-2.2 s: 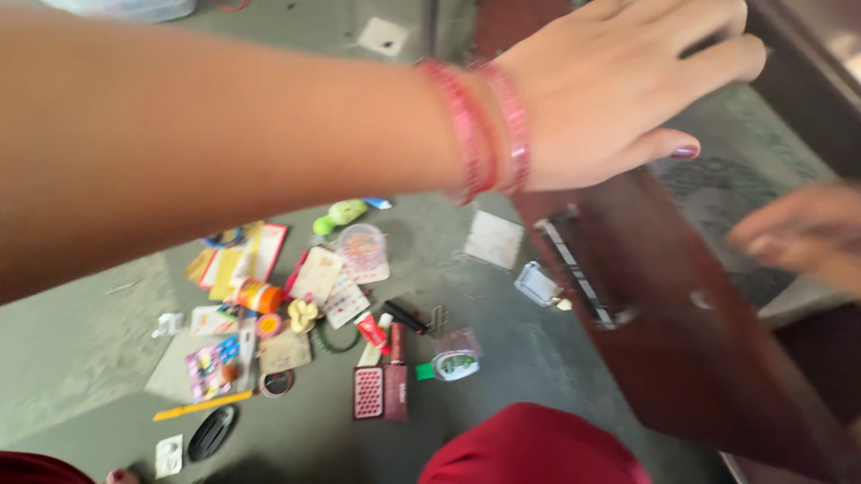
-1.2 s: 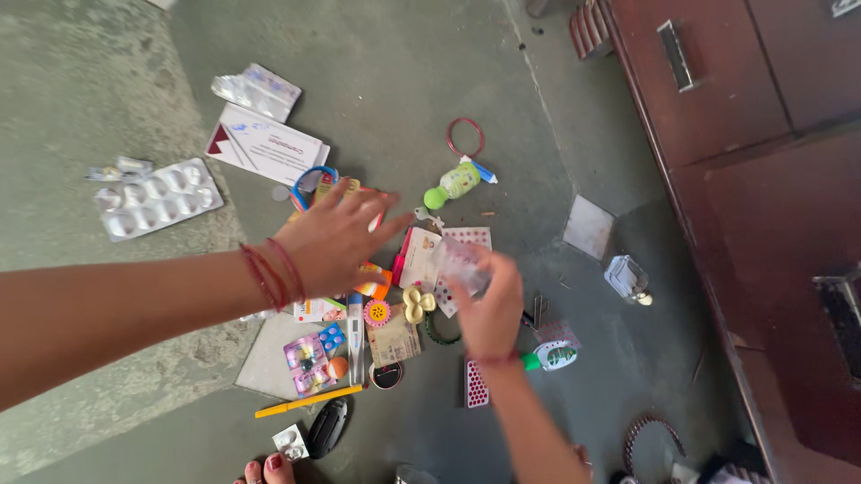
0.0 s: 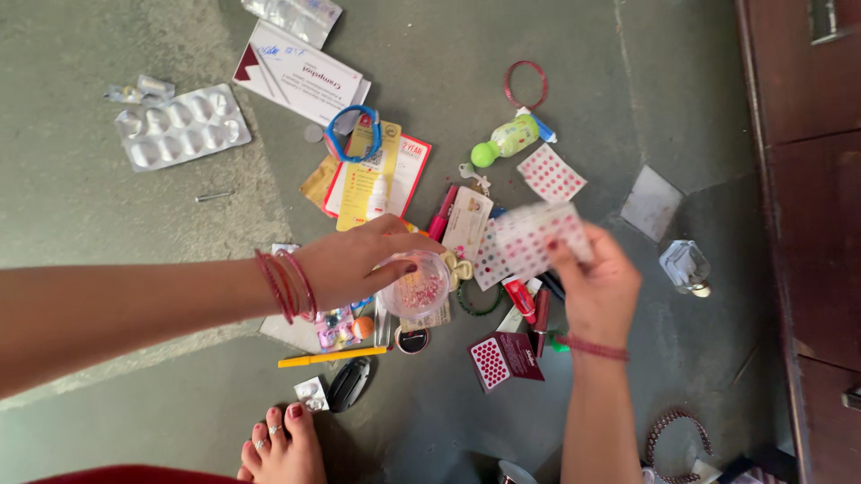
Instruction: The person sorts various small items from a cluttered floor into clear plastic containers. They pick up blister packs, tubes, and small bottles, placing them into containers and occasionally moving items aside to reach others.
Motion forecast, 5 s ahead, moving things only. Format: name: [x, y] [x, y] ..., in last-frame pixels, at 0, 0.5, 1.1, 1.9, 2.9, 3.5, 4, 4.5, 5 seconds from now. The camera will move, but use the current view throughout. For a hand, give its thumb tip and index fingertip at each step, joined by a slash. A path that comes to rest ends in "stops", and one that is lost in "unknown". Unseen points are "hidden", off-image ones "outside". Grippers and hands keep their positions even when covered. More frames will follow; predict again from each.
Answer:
shallow round clear container: [414, 284] [405, 363] [391, 323] [391, 332] [265, 229] [259, 239] stops
round clear lid with gold lettering: [414, 281] [406, 362] [392, 321] [394, 335] [398, 369] stops
large white bindi sheet: [538, 238] [451, 333] [546, 194] hidden [431, 281] [345, 298] [357, 316] [328, 296] [299, 278]
white sheet of multicolored bindis: [491, 259] [491, 259] [491, 259] [491, 259] [491, 259] [491, 259] [491, 259] [490, 266] [512, 254]
left hand: [411, 268]/[442, 248] [405, 334]/[439, 324] [386, 344]/[421, 312] [391, 372]/[375, 279] [305, 264]/[232, 196] [322, 292]/[315, 271] [323, 302]/[335, 256] [317, 309]/[317, 244] [279, 258]/[300, 262]
right hand: [555, 241]/[566, 221] [481, 315]/[493, 313] [557, 189]/[575, 191] [375, 367]/[412, 294] [452, 285]/[447, 259] [429, 262]/[390, 249] [364, 321]/[377, 282] [464, 266]/[491, 237] [516, 244]/[531, 239]

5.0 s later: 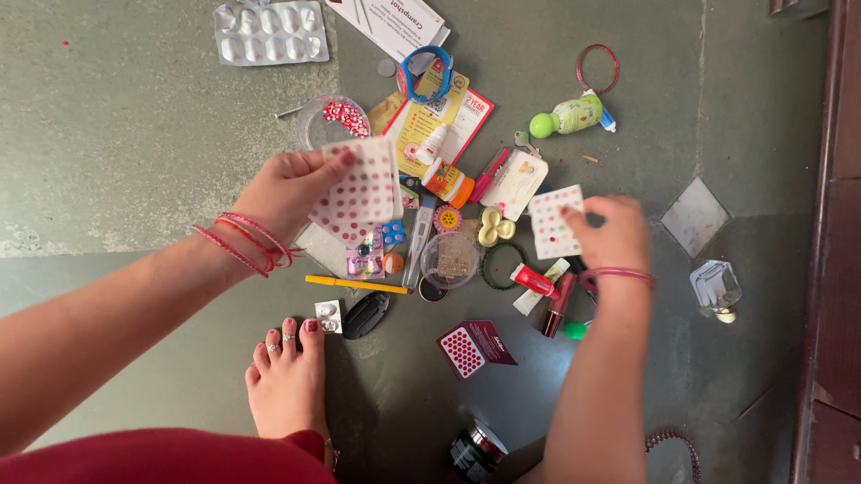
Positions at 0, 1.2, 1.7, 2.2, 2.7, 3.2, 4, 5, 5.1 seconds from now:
shallow round clear container: [334, 126] [334, 126] [334, 126] [334, 126] [334, 126] [334, 126] [410, 148] [442, 223] [440, 215]
large white bindi sheet: [357, 188] [384, 196] [378, 194] [384, 201] [349, 149] [339, 138] [409, 161] [437, 240] [445, 213]
white sheet of multicolored bindis: [557, 222] [379, 207] [372, 205] [383, 205] [346, 152] [336, 138] [410, 154] [437, 239] [445, 209]
maroon bindi packet: [474, 348] [474, 348] [474, 348] [474, 348] [474, 348] [474, 348] [474, 348] [475, 245] [451, 248]
left hand: [347, 157]/[363, 170] [380, 196]/[378, 168] [360, 192]/[372, 161] [352, 189]/[371, 185] [326, 135]/[321, 121] [324, 130]/[327, 110] [394, 146]/[403, 125] [428, 224]/[461, 189] [424, 220]/[453, 185]
right hand: [566, 208]/[581, 207] [403, 203]/[410, 195] [401, 203]/[401, 188] [417, 200]/[404, 191] [373, 138]/[379, 123] [361, 138]/[351, 127] [439, 268]/[471, 219] [481, 249]/[489, 236] [447, 261]/[461, 232]

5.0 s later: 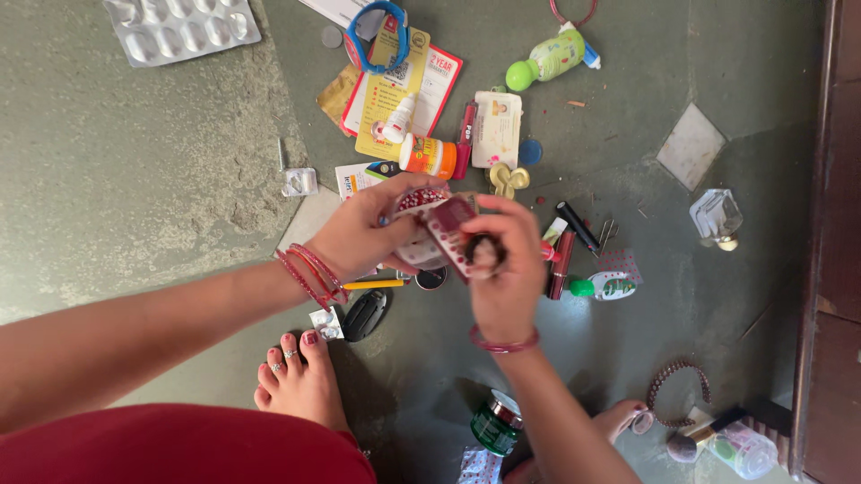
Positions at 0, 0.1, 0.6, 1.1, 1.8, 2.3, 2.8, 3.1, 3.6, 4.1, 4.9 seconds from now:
shallow round clear container: [422, 226] [420, 218] [411, 191] [415, 246] [414, 244] [359, 215] [350, 185] [357, 198] [395, 201] [402, 184] [408, 188]
round clear lid with gold lettering: [432, 253] [432, 253] [432, 253] [432, 253] [432, 253] [432, 253] [472, 248] [500, 212] [418, 210] [407, 183] [416, 184]
large white bindi sheet: [420, 239] [424, 210] [420, 192] [420, 241] [421, 223] hidden hidden hidden hidden hidden hidden
white sheet of multicolored bindis: [420, 242] [424, 210] [420, 195] [420, 241] [421, 223] hidden hidden hidden hidden hidden hidden
maroon bindi packet: [460, 238] [436, 246] [416, 246] [451, 261] [423, 248] [359, 221] [353, 188] [360, 199] [398, 206] [397, 192] [389, 200]
left hand: [408, 225]/[436, 181] [402, 223]/[427, 178] [391, 199]/[416, 148] [409, 247]/[433, 201] [401, 235]/[425, 195] [362, 216]/[374, 175] [358, 185]/[360, 149] [365, 195]/[372, 159] [385, 206]/[413, 154] [381, 211]/[418, 137] [395, 215]/[419, 140]
right hand: [468, 245]/[474, 230] [434, 264]/[444, 232] [418, 276]/[434, 245] [460, 264]/[453, 247] [440, 244]/[434, 237] [416, 248]/[408, 196] [464, 281]/[470, 224] [485, 242]/[516, 185] [409, 255]/[444, 171] [406, 228]/[444, 147] [407, 231]/[439, 141]

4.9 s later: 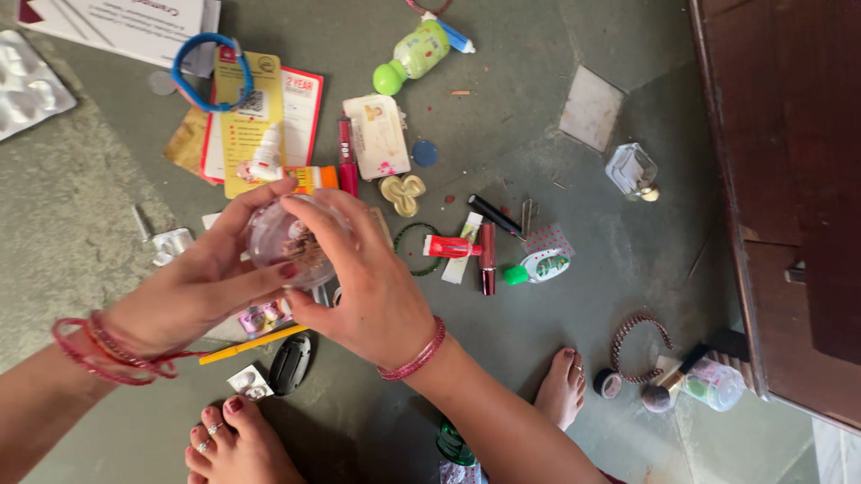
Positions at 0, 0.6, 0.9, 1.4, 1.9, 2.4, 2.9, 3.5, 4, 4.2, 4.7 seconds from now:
shallow round clear container: [292, 242] [278, 261] [256, 234] [218, 243] [91, 176] [123, 176] [112, 175] [186, 194] [301, 241] [280, 227] [261, 221]
round clear lid with gold lettering: [295, 241] [356, 276] [371, 310] [364, 310] stops
maroon bindi packet: [285, 251] [281, 256] [273, 236] [232, 244] [111, 172] [137, 170] [129, 170] [205, 188] [313, 238] [295, 223] [278, 219]
cream flower-shaped clip: [402, 194] [402, 194] [402, 194] [402, 208] [340, 277] stops
white ID card: [377, 136] [377, 136] [377, 136] [377, 136] [377, 136] [384, 145] [209, 216] [194, 251] stops
green-capped sanitizer bottle: [538, 268] [538, 268] [538, 268] [538, 268] [538, 268] [538, 268] [538, 268] [538, 268] [476, 207] [469, 183] [469, 183]
transparent sheet of red bindis: [548, 242] [548, 242] [548, 242] [548, 242] [548, 242] [548, 242] [548, 242] [548, 242] [515, 196] [536, 192] [600, 204]
left hand: [282, 278]/[295, 184] [264, 263]/[279, 216] [252, 255]/[253, 185] [219, 248]/[214, 184] [103, 179]/[68, 121] [118, 180]/[99, 125] [114, 173]/[103, 134] [187, 195]/[183, 146] [301, 242]/[306, 195] [284, 229]/[285, 182] [264, 223]/[267, 168]
right hand: [293, 298]/[292, 201] [327, 320]/[370, 244] [360, 346]/[375, 288] [386, 229]/[399, 190] [333, 226]/[356, 182] [371, 176]/[394, 136] [334, 251]/[304, 229] [541, 272]/[588, 229] [511, 224]/[504, 218] [540, 201]/[539, 197] [598, 215]/[617, 201]

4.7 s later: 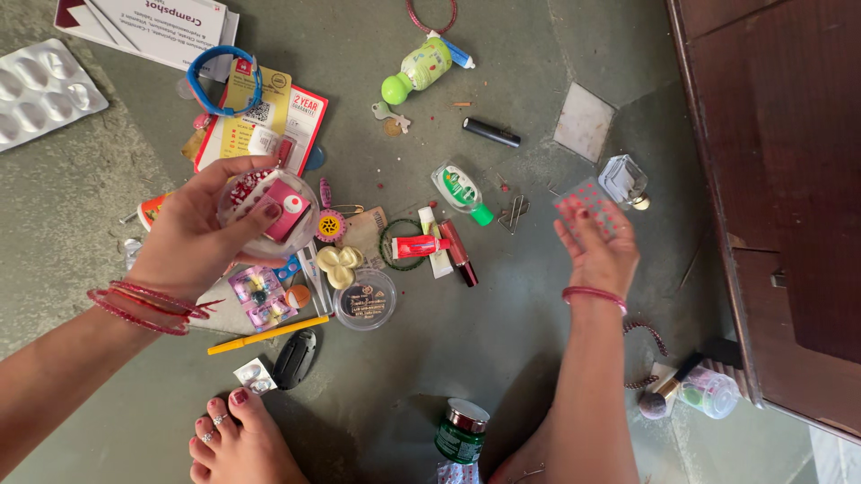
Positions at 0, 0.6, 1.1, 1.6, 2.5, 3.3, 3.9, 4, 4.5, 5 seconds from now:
shallow round clear container: [268, 212] [258, 217] [293, 240] [302, 248] [255, 208] [324, 269] [354, 216] [336, 210] [332, 206] [354, 209]
round clear lid with gold lettering: [363, 298] [363, 298] [363, 298] [363, 298] [375, 299] [335, 269] [348, 214] [328, 208] [326, 205] [349, 207]
maroon bindi packet: [282, 211] [270, 217] [296, 244] [301, 259] [270, 215] hidden hidden hidden hidden hidden
transparent sheet of red bindis: [587, 206] [502, 201] [361, 229] [280, 249] [238, 200] hidden hidden hidden hidden hidden
left hand: [270, 213]/[275, 166] [259, 216]/[263, 168] [282, 244]/[290, 189] [296, 263]/[308, 196] [252, 218]/[251, 165] [317, 294]/[340, 216] [319, 261]/[354, 168] [314, 249]/[339, 166] [316, 220]/[325, 168] [345, 223]/[359, 164]
right hand: [583, 214]/[602, 202] [500, 226]/[504, 187] [395, 235]/[399, 223] [318, 261]/[293, 239] [391, 296]/[405, 264] [338, 317]/[355, 240] [367, 269]/[402, 185] [363, 269]/[403, 184] [362, 262]/[413, 173] [365, 262]/[404, 173]

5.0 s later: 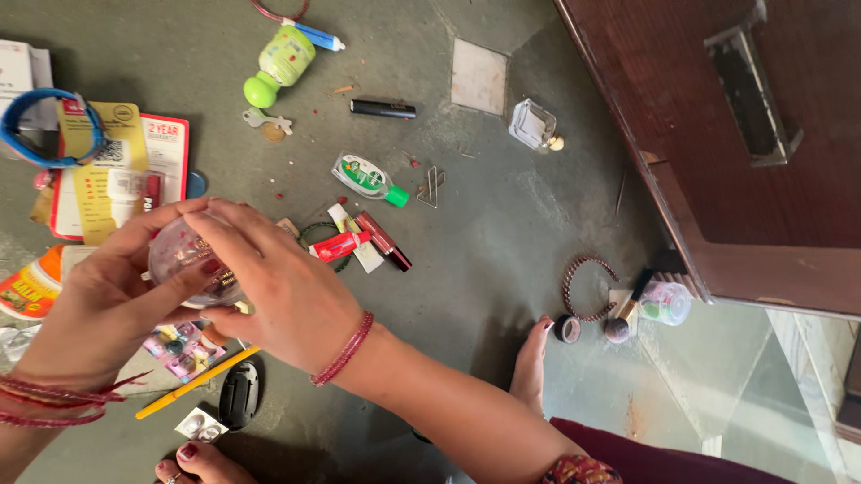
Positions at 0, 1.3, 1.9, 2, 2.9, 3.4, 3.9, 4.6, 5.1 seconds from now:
shallow round clear container: [198, 262] [576, 280] [470, 194] [472, 199] [423, 290] [393, 346] stops
round clear lid with gold lettering: [198, 259] [568, 280] [466, 191] [469, 196] [422, 287] [393, 346] stops
tall clear plastic jar: [665, 301] [666, 310] [548, 252] [581, 250] [486, 280] [390, 287] [323, 336] [287, 363] [278, 375]
clear plastic jar lid: hidden hidden [561, 249] [586, 244] [505, 258] [390, 258] [318, 303] [306, 269] [303, 270]
left hand: [195, 278]/[199, 211] [560, 282]/[543, 270] [461, 191]/[435, 161] [460, 197]/[439, 164] [449, 283]/[437, 222] [417, 288]/[350, 226] [376, 324]/[274, 286] [321, 368]/[247, 341] [321, 379]/[253, 360]
right hand: [205, 320]/[202, 218] [645, 287]/[697, 318] [572, 261]/[565, 210] [593, 284]/[573, 194] [480, 287]/[479, 218] [401, 284]/[378, 242] [343, 288]/[317, 276] [318, 347]/[290, 336] [306, 338]/[292, 336]

